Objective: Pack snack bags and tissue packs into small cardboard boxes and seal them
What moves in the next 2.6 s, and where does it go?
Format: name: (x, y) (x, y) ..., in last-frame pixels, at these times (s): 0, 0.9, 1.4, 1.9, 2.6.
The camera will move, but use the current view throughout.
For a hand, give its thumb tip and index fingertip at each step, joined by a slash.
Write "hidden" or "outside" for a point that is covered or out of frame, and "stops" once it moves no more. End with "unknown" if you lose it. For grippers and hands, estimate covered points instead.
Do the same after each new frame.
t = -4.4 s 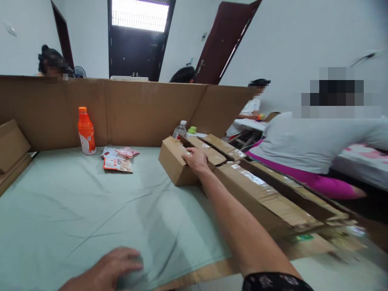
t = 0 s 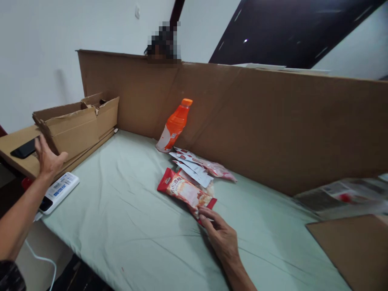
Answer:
red snack bag: (186, 192) (187, 183) stops
left hand: (77, 152)/(67, 133) (170, 190)/(169, 176) (171, 200)/(169, 183) (172, 257)/(173, 197) (152, 282)/(163, 201)
right hand: (201, 213)/(197, 211) (218, 208)/(216, 196) unknown

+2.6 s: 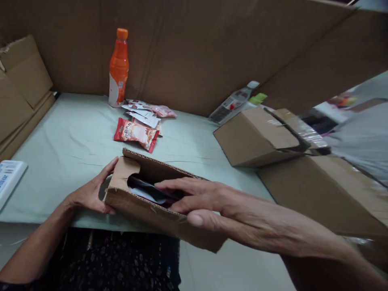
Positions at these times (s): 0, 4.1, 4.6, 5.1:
small cardboard box: (162, 202) (87, 124) (58, 95) (52, 87)
white Super Meal sachets: (149, 192) (146, 119) stops
left hand: (116, 216)/(116, 156) (74, 159)/(44, 129) (60, 105)/(39, 97) (89, 140)/(75, 125)
right hand: (179, 216)/(161, 218) (163, 147)/(161, 144) (163, 148)/(163, 144) (161, 146)/(159, 142)

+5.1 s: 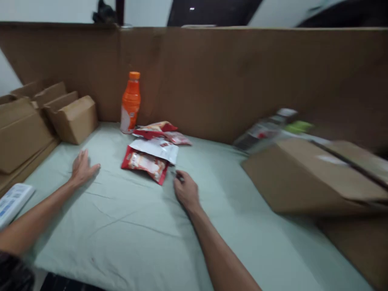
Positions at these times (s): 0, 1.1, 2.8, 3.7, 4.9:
small cardboard box: (300, 178) hidden (119, 232) (114, 227) (31, 159)
white Super Meal sachets: hidden hidden (296, 146) (176, 140) (176, 140)
red snack bag: hidden hidden (119, 225) (110, 227) (189, 165)
left hand: (97, 164)/(87, 149) (112, 183)/(107, 167) (85, 256)/(77, 186) (88, 253)/(75, 192) (47, 172)/(18, 156)

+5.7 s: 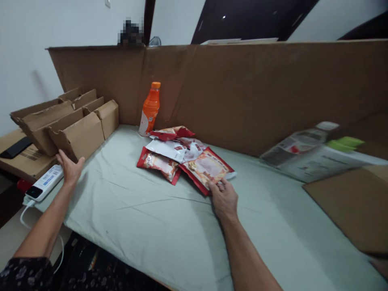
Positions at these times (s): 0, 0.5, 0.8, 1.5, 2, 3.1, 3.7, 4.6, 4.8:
small cardboard box: outside outside outside (205, 245) (185, 252) (181, 227) (180, 233) (180, 224) (179, 225)
purple tissue pack: hidden hidden hidden (237, 260) (195, 250) (198, 148) (204, 148) stops
purple tissue pack: hidden hidden hidden (159, 221) (159, 221) (159, 221) (156, 214) (171, 141) (172, 140)
left hand: (84, 157)/(60, 150) (136, 199)/(138, 186) (138, 202)/(138, 189) (144, 244)/(141, 183) (130, 249)/(130, 183) (131, 231)/(134, 183) (133, 232)/(137, 183) (132, 237)/(136, 184) (130, 234)/(135, 184)
right hand: (207, 179)/(212, 176) (317, 198)/(335, 189) outside outside (204, 268)/(190, 234) (200, 163)/(202, 151) (155, 229)/(146, 195) (172, 160)/(165, 149) (180, 164)/(176, 154)

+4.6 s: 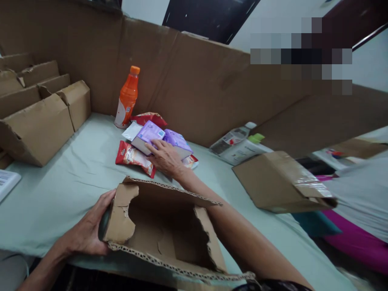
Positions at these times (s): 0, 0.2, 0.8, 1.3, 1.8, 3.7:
small cardboard box: (167, 228) (167, 231) (108, 188) (96, 120) (95, 109) (95, 109)
small taped cardboard box: (280, 183) (280, 183) (280, 183) (280, 183) (280, 183) (167, 232)
left hand: (117, 253)/(118, 190) (115, 250)/(117, 191) (82, 219)/(65, 171) (96, 143)/(65, 126) (107, 140)/(90, 128) (123, 250)/(125, 174)
right hand: (150, 157)/(143, 146) (159, 162)/(155, 152) (166, 195)/(160, 192) (155, 199)/(151, 198) (155, 196)/(148, 196) outside/(230, 284)

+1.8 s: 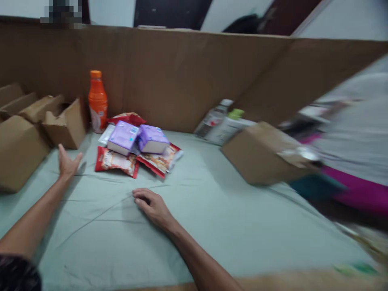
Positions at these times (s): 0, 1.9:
small taped cardboard box: (267, 154) (143, 239)
left hand: (84, 152)/(66, 144) (93, 268)/(98, 184)
right hand: (136, 200)/(130, 200) outside/(178, 290)

